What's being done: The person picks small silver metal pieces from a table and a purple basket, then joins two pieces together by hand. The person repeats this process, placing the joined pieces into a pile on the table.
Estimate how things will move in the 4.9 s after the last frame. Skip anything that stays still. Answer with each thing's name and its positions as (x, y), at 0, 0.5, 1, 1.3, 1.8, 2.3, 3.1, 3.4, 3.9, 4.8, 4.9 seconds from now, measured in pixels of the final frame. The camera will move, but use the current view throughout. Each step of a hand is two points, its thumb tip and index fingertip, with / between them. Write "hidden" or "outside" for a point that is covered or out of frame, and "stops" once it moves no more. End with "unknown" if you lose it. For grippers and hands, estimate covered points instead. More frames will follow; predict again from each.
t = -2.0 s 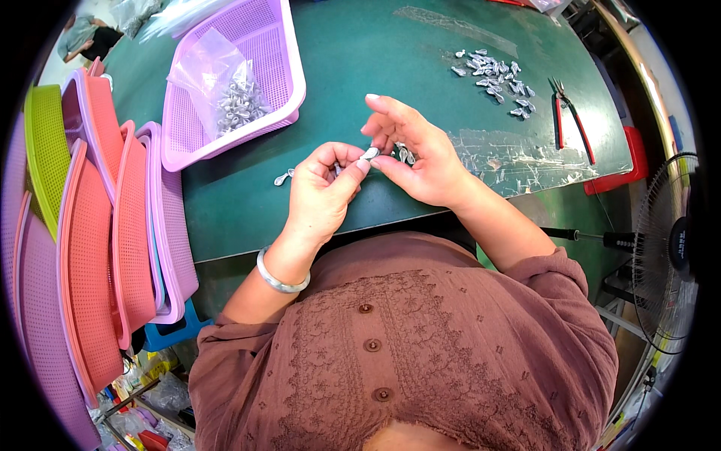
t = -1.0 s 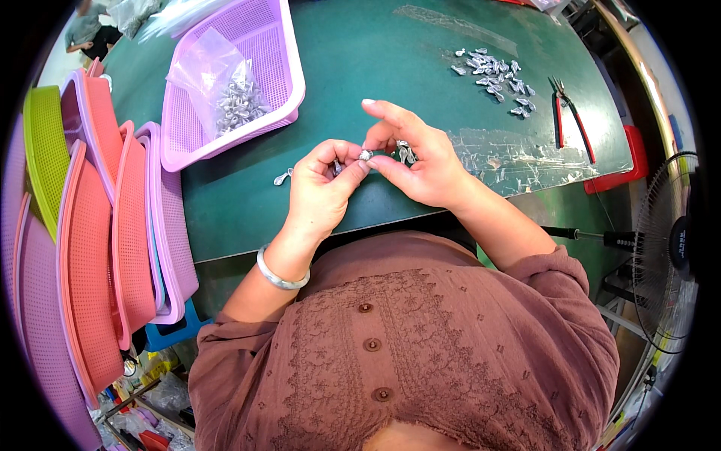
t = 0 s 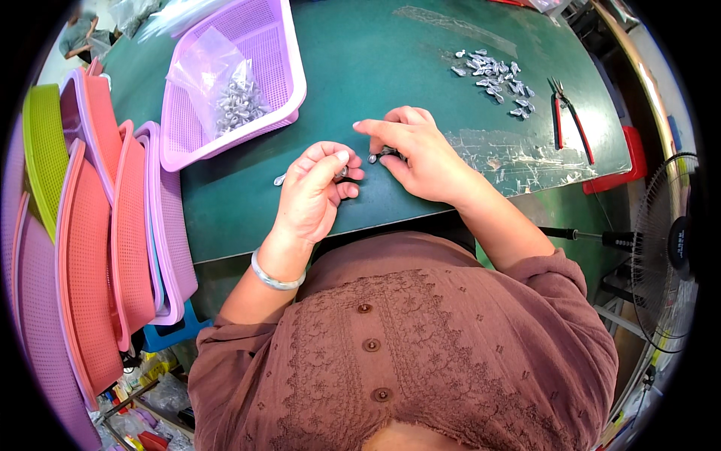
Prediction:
small silver metal piece: (373, 158) (375, 155) (372, 145) (378, 139) (382, 137) (372, 141) (369, 144) (368, 145) (365, 152) (356, 152) (349, 157)
handful of silver metal pieces: (341, 174) (339, 177) (352, 178) (357, 175) (360, 175) (350, 174) (354, 177) (355, 177) (358, 179) (350, 168) (347, 166)
left hand: (339, 152)/(346, 155) (338, 153)/(346, 151) (353, 153)/(367, 152) (362, 146)/(377, 147) (365, 145)/(381, 146) (355, 141)/(367, 152) (358, 148)/(365, 148) (358, 150)/(366, 148) (360, 151)/(370, 152) (347, 150)/(355, 142) (342, 149)/(350, 142)
right hand: (386, 157)/(364, 123) (375, 161)/(358, 124) (382, 137)/(372, 102) (388, 128)/(372, 103) (390, 125)/(372, 105) (380, 146)/(370, 100) (381, 147)/(374, 99) (380, 150)/(374, 99) (377, 156)/(370, 111) (409, 131)/(394, 89) (412, 136)/(391, 93)

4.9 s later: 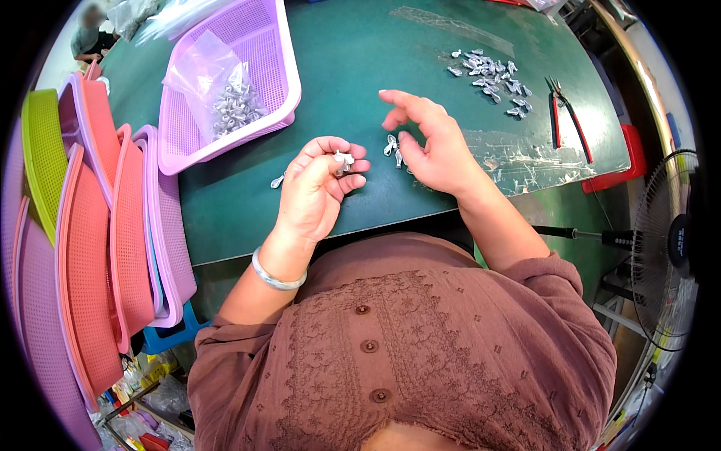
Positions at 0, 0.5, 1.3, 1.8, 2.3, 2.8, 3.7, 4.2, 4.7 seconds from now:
small silver metal piece: hidden (385, 147) (365, 149) (372, 148) (377, 147) (374, 147) (367, 152) (352, 155) hidden
handful of silver metal pieces: (344, 168) (340, 183) (341, 188) (338, 163) (342, 165) (339, 167) (352, 187) (349, 186) (342, 179)
left hand: (338, 151)/(346, 144) (351, 154)/(353, 152) (351, 155)/(354, 147) (367, 154)/(366, 144) (379, 154)/(373, 148) (375, 155)/(369, 150) (362, 151)/(370, 158) (356, 157)/(368, 155) (346, 159)/(361, 149)
right hand: (408, 137)/(387, 94) (398, 149)/(371, 119) (377, 150)/(366, 112) (382, 148)/(368, 112) (387, 145)/(369, 110) (384, 147)/(371, 103) (379, 155)/(367, 104) (388, 144)/(378, 100) (397, 144)/(381, 113)

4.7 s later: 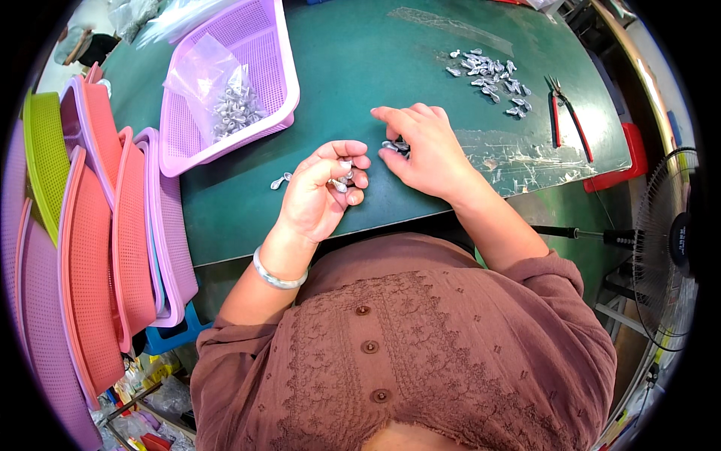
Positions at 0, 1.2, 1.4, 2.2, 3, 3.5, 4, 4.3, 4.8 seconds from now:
small silver metal piece: (390, 145) (374, 154) (375, 150) (372, 144) (371, 151) (372, 151) (371, 152) (370, 155) hidden
handful of silver metal pieces: (341, 180) (353, 193) (351, 193) hidden (348, 186) (349, 189) (341, 175) (336, 168) (330, 179)
left hand: (345, 160)/(360, 150) (369, 156)/(374, 154) (366, 155)/(371, 154) unknown
right hand: (395, 144)/(379, 115) (386, 153)/(370, 107) (385, 155)/(372, 104) (383, 147)/(376, 99) (383, 153)/(370, 107) (385, 153)/(369, 108) (382, 155)/(370, 106) (383, 153)/(370, 107) (382, 165)/(354, 142)

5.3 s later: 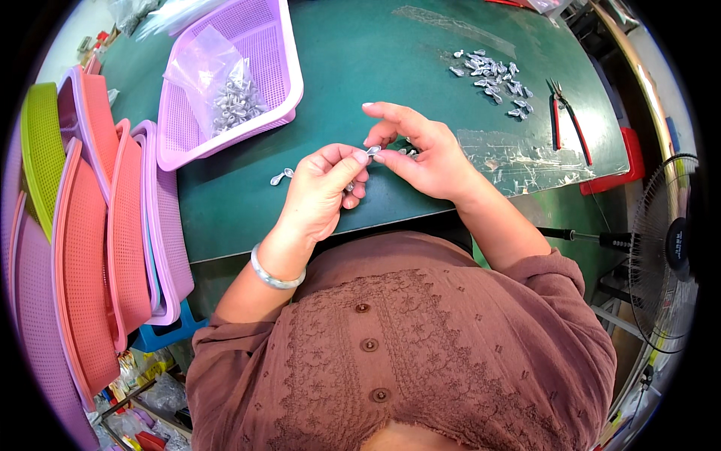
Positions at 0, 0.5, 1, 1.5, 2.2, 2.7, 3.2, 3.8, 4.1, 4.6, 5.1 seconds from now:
small silver metal piece: (373, 151) (371, 157) (372, 155) (368, 151) (369, 151) (372, 150) (345, 155) (355, 153) (363, 162) (360, 172) (358, 175)
small silver metal piece: hidden hidden hidden hidden hidden hidden (399, 156) (395, 154) (388, 149) (385, 144) (382, 152)
handful of silver metal pieces: (349, 188) (354, 188) (350, 187) (345, 186) (331, 169) (337, 171) (334, 175) (343, 186) (337, 170) stops
left hand: (359, 153)/(364, 160) (365, 154)/(370, 159) (362, 154)/(367, 154) (357, 153)/(360, 146) (362, 156)/(365, 144) (370, 159)/(369, 144) (335, 143)/(339, 151) (355, 155)/(353, 151) (364, 166)/(359, 158) (357, 174)/(356, 165) (356, 174)/(356, 167)
right hand: (382, 154)/(368, 108) (383, 161)/(367, 114) (383, 160)/(370, 114) (384, 158)/(372, 111) (381, 157)/(370, 111) (383, 152)/(371, 106) (407, 123)/(396, 98) (404, 150)/(383, 130) (398, 148)/(376, 124) (396, 145)/(379, 113) (391, 152)/(377, 116)

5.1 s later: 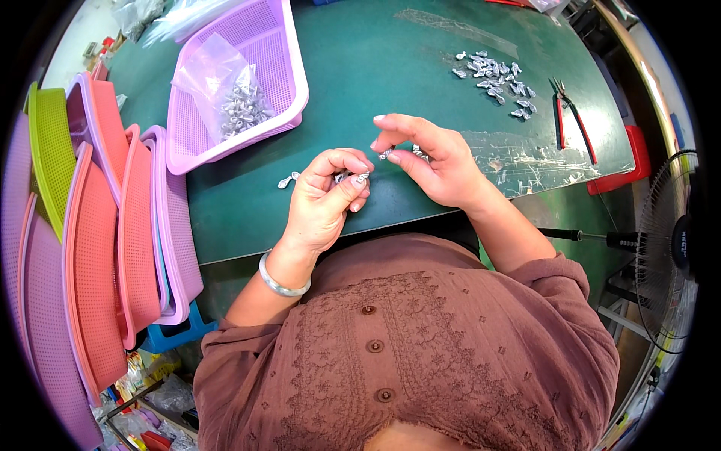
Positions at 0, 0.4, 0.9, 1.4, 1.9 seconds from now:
small silver metal piece: (385, 154) (379, 160) (372, 164) stops
handful of silver metal pieces: (341, 177) (341, 189) (350, 199) stops
left hand: (360, 176)/(360, 169) (344, 172)/(349, 162) (359, 162)/(364, 169) stops
right hand: (395, 154)/(380, 120) (391, 157)/(377, 124) (386, 163)/(371, 127) stops

